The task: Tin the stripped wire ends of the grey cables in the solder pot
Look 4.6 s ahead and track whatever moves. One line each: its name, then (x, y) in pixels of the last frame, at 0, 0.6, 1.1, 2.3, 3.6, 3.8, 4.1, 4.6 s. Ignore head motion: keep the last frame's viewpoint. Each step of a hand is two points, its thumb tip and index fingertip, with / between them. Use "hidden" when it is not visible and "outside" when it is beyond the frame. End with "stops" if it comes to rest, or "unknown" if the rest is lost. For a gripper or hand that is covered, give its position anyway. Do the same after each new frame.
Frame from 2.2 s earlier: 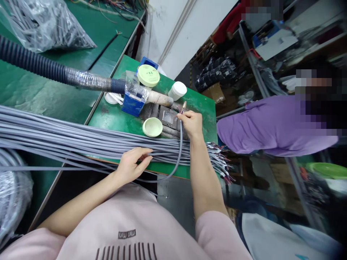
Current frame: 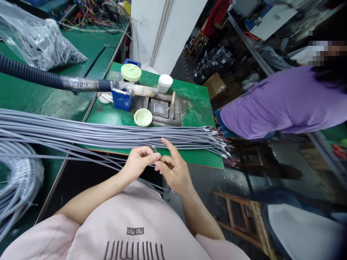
grey cable with stripped wire ends: (163, 177) (186, 203) hidden hidden hidden hidden hidden hidden
grey cable with stripped wire ends: hidden hidden (151, 179) (162, 164) (158, 156) (159, 158) (161, 157) (163, 178)
left hand: (161, 154)/(152, 161) (163, 158)/(163, 155) (153, 139)/(151, 139) (161, 151)/(160, 154) (151, 136)/(148, 142) (152, 137)/(149, 143) (154, 141)/(153, 146) (156, 147)/(155, 145)
right hand: (156, 161)/(160, 139) (193, 173)/(199, 161) (162, 169)/(157, 165) (160, 168)/(155, 167) (158, 158)/(153, 159) (158, 158)/(153, 158) (159, 154)/(153, 155) (160, 153)/(154, 156)

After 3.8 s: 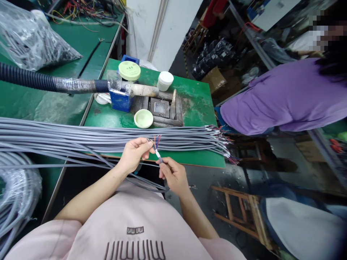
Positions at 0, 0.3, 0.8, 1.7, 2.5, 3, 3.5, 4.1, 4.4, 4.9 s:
grey cable with stripped wire ends: (162, 163) (164, 162) (167, 186) (168, 188) (165, 186) (161, 171) (168, 158) (169, 153) (176, 154) (177, 154)
left hand: (155, 143)/(152, 148) (157, 147)/(155, 152) (159, 153)/(157, 151) (156, 150)/(154, 150) (159, 151)/(155, 152) (159, 150)/(154, 153) (152, 146)/(153, 144) (143, 146)/(146, 146) stops
right hand: (161, 163)/(156, 163) (162, 159)/(156, 159) (163, 158)/(157, 160) (164, 160)/(159, 163) (161, 157)/(156, 157) (161, 151)/(158, 150) (150, 118)/(154, 126) (147, 113)/(150, 119) (164, 105)/(166, 110) (164, 106)/(165, 110)

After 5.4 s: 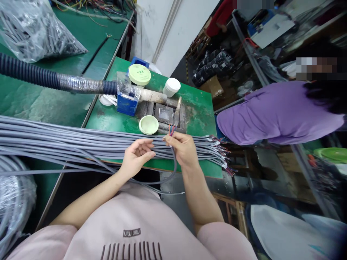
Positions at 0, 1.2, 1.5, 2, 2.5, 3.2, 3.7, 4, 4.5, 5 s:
grey cable with stripped wire ends: (175, 169) (167, 197) (162, 194) (163, 186) (200, 196) (189, 179) (189, 154) (185, 148) (191, 154) (187, 207)
left hand: (155, 154)/(153, 143) (170, 181)/(168, 180) (165, 182)/(162, 184) (157, 161)/(157, 159) (167, 208)/(175, 202) (159, 211)/(169, 207) (163, 179)/(171, 164) (163, 173)/(170, 159) (163, 169)/(170, 160) (164, 166)/(169, 164)
right hand: (165, 136)/(168, 144) (168, 161)/(166, 169) (181, 153)/(178, 157) (170, 165)/(162, 159) (175, 127)/(170, 124) (163, 117)/(160, 117) (185, 102)/(182, 104) (181, 100)/(179, 103) (188, 104)/(184, 106) (176, 186)/(169, 185)

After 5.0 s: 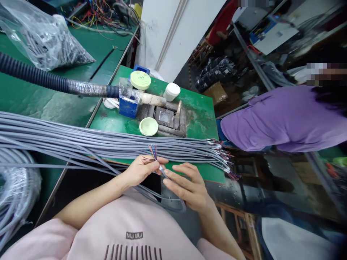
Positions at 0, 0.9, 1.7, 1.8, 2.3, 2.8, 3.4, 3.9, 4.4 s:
grey cable with stripped wire ends: (182, 204) (179, 196) (173, 190) (175, 192) (170, 194) (170, 193) (169, 191) (177, 190) (175, 166)
left hand: (160, 163)/(166, 162) (171, 178)/(168, 186) (172, 174)/(171, 181) (173, 175)/(172, 183) (166, 170)/(167, 184) (162, 174)/(161, 172) (165, 160)/(162, 162) (163, 165)/(160, 166) (153, 150)/(153, 143)
right hand: (172, 184)/(164, 182) (170, 190)/(166, 191) (171, 192)/(171, 201) (170, 193)/(170, 203) (170, 189)/(162, 198) (168, 185)/(162, 194) (165, 181)/(160, 190) (168, 165)/(160, 166) (159, 128)/(162, 134)

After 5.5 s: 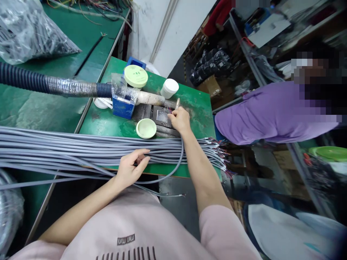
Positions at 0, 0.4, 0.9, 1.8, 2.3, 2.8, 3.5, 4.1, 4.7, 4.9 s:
grey cable with stripped wire ends: (177, 166) (177, 167) (186, 208) hidden hidden hidden hidden hidden hidden hidden
grey cable with stripped wire ends: hidden hidden hidden (170, 190) (167, 191) (163, 186) (175, 213) (180, 186) (175, 170) (177, 169)
left hand: (147, 158)/(150, 152) (148, 158)/(150, 152) (158, 159)/(157, 153) (168, 184)/(167, 174) (162, 180)/(158, 174) (152, 169)/(149, 165) (162, 179)/(160, 179) (156, 166)/(155, 164) (148, 165)/(151, 164) (147, 165)/(150, 164)
right hand: (168, 114)/(170, 119) (169, 113)/(172, 119) (208, 201)/(208, 209) (171, 197)/(163, 190) (166, 188)/(158, 189) (163, 184)/(156, 183) (161, 182)/(153, 170) (167, 149)/(166, 156) (146, 126)/(149, 131) (156, 122)/(159, 129)

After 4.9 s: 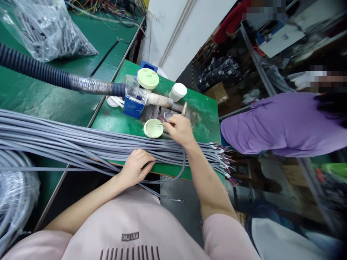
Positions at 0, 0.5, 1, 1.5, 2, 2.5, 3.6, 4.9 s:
grey cable with stripped wire ends: (182, 169) (185, 168) (186, 167) (187, 168) (180, 192) (181, 201) (167, 205) (199, 184)
left hand: (154, 163)/(157, 162) (154, 163)/(157, 160) (153, 162)/(157, 160) (153, 162)/(157, 161) (168, 161)/(165, 155) (175, 176)/(174, 167) (174, 188)/(174, 187) (166, 188)/(173, 184)
right hand: (164, 123)/(166, 129) (176, 118)/(176, 122) (176, 118)/(176, 122) (178, 121)/(180, 126) (171, 156)/(173, 165) (180, 176)/(177, 161) (178, 175)/(174, 170) (169, 122)/(165, 122)

